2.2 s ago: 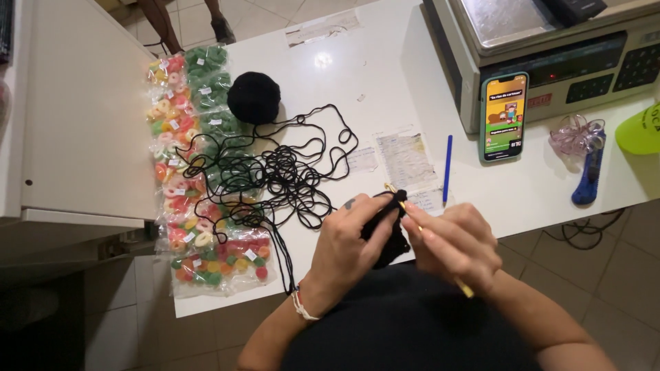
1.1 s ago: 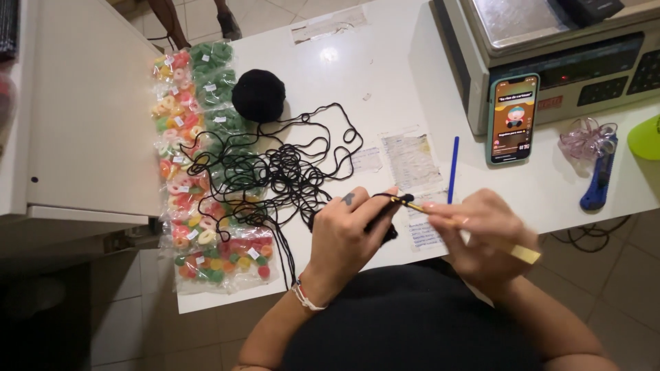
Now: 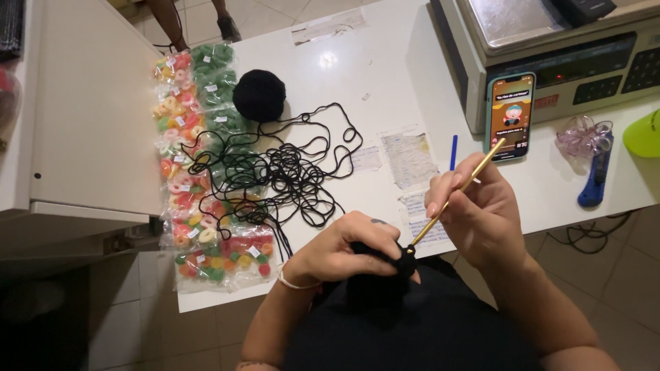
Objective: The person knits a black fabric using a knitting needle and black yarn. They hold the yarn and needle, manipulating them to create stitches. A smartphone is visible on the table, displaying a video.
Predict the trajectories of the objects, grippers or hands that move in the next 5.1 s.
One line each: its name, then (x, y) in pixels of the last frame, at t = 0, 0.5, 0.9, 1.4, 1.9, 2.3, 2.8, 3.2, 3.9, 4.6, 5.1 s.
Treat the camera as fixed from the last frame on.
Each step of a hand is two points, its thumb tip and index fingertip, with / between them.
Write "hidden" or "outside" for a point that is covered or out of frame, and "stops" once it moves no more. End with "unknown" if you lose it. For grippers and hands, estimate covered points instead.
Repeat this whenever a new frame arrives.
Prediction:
gold crochet hook: (457, 194) (450, 193) (473, 193) (495, 191) (475, 202) (480, 205) (430, 203) (457, 189) (484, 205) (508, 238) (504, 226)
black crocheted fabric piece: (382, 273) (390, 255) (392, 253) (390, 250) (375, 274) (356, 277) (377, 266) (386, 250) (378, 262) (386, 256) (385, 260)
left hand: (394, 269)/(403, 266) (407, 244)/(403, 246) (409, 239)/(409, 235) (405, 238)/(410, 227) (391, 257)/(402, 256) (363, 259)/(377, 267) (395, 248)/(390, 252) (399, 232)/(399, 218) (390, 241)/(409, 230) (391, 236)/(396, 225) (391, 237)/(405, 220)
right hand: (451, 195)/(459, 184) (449, 189)/(455, 186) (464, 190)/(477, 189) (476, 185)/(491, 184) (467, 197)/(484, 192) (455, 207)/(476, 195) (427, 198)/(437, 200) (443, 187)/(456, 187) (454, 202)/(481, 197) (463, 230)/(505, 229) (459, 223)/(489, 216)

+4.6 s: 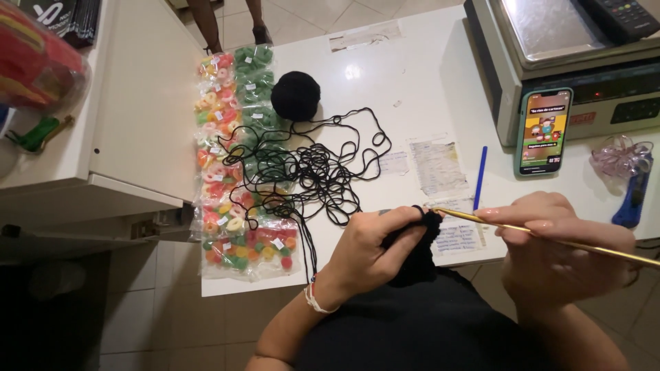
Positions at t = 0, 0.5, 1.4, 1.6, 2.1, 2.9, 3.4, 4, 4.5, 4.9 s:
gold crochet hook: (544, 236) (540, 224) (544, 234) (545, 231) (545, 232) (548, 233) (543, 218) (543, 224) (540, 217) (548, 249)
black crocheted fabric piece: (416, 250) (414, 254) (414, 260) (414, 263) stops
left hand: (422, 231)/(427, 221) (421, 232)/(437, 216) (424, 238)/(437, 219) (428, 248)/(437, 222) (421, 239)/(428, 226) (422, 238)/(428, 230) (425, 241)/(430, 231) (427, 238)/(434, 230) (428, 237)/(436, 229) (424, 235)/(425, 234)
right hand: (497, 227)/(542, 226) (494, 219)/(525, 214) (497, 223)/(531, 226) (495, 222)/(516, 222) (500, 226)/(527, 222) (507, 224)/(539, 225) (501, 215)/(525, 210) (498, 216)/(527, 218) (504, 213)/(527, 212) (506, 239)/(531, 236)

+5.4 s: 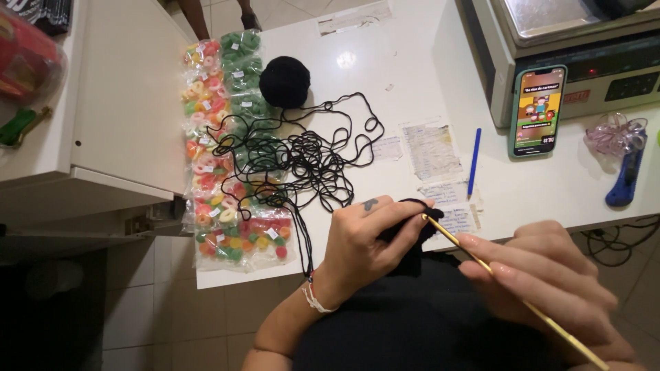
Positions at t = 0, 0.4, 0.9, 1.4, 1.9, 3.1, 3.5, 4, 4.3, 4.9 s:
gold crochet hook: (516, 292) (488, 297) (486, 208) (483, 130) (510, 138) (503, 285) (520, 286) (487, 290) (487, 288) (496, 295)
black crocheted fabric piece: (412, 244) (410, 233) (396, 222) (400, 218) (406, 211) (431, 244) (435, 247) (428, 249) stops
left hand: (424, 217)/(426, 209) (428, 213)/(432, 200) (435, 216)/(429, 223) (444, 211)/(433, 217) (447, 207)/(442, 208) (447, 210)/(445, 208) (443, 209)/(445, 210) (441, 206)/(439, 216) stops
right hand: (460, 268)/(493, 263) (452, 296)/(467, 272) (437, 202)/(459, 193) (447, 142)/(472, 139) (485, 134)/(500, 131) (484, 290)/(481, 274) (504, 299)/(501, 278) (491, 329)/(472, 291) (483, 317)/(472, 293) (500, 326)/(494, 310)

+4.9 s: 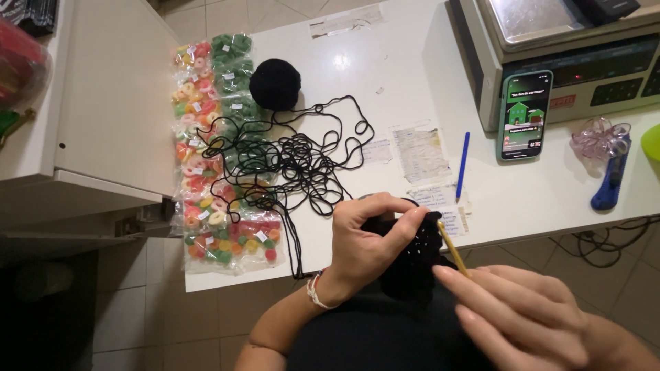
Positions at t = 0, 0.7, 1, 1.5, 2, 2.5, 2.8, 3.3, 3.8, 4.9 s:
gold crochet hook: (475, 298) (554, 245) (549, 228) (529, 208) (539, 236) (522, 252) (490, 205) (468, 221) (497, 206) (464, 236)
black crocheted fabric piece: (412, 256) (417, 257) (414, 257) (415, 253) (415, 252) (418, 254) (422, 255) (420, 252) (414, 243) (419, 231)
left hand: (422, 210)/(420, 217) (424, 217)/(419, 220) (423, 217)/(418, 220) (424, 211)/(422, 219) (420, 209)/(425, 211) (423, 210)/(429, 212) (431, 234)/(425, 216) (440, 229)/(432, 221) (437, 221)/(426, 210) (435, 222)/(429, 209)
right hand: (479, 330)/(473, 313) (530, 239)/(562, 229) (523, 220)/(548, 215) (508, 202)/(522, 201) (501, 227)/(529, 219) (484, 238)/(500, 232) (492, 199)/(492, 189) (444, 221)/(438, 208) (467, 205)/(480, 197) (424, 219)/(457, 238)

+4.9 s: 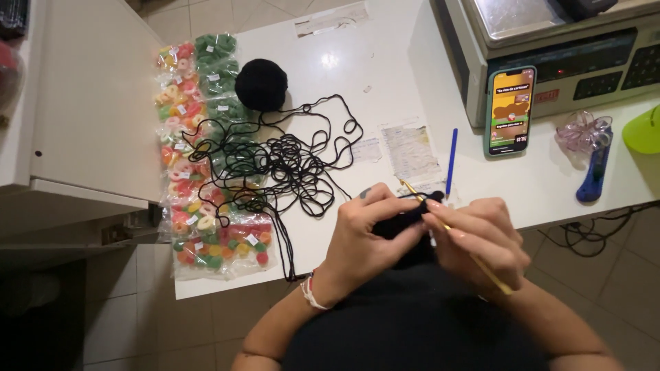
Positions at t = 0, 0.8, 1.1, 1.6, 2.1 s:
gold crochet hook: (455, 236) (494, 196) (482, 261) (515, 207) (492, 177)
black crocheted fabric piece: (410, 232) (418, 226) (408, 218) (434, 246) (435, 268)
left hand: (426, 222)/(420, 209) (434, 220)/(436, 205) (429, 210)/(415, 208) (454, 238)/(454, 226) (459, 270)/(450, 266)
right hand: (415, 220)/(448, 238) (474, 198)/(504, 188) (449, 244)/(484, 259) (504, 208)/(537, 194) (490, 180)/(489, 148)

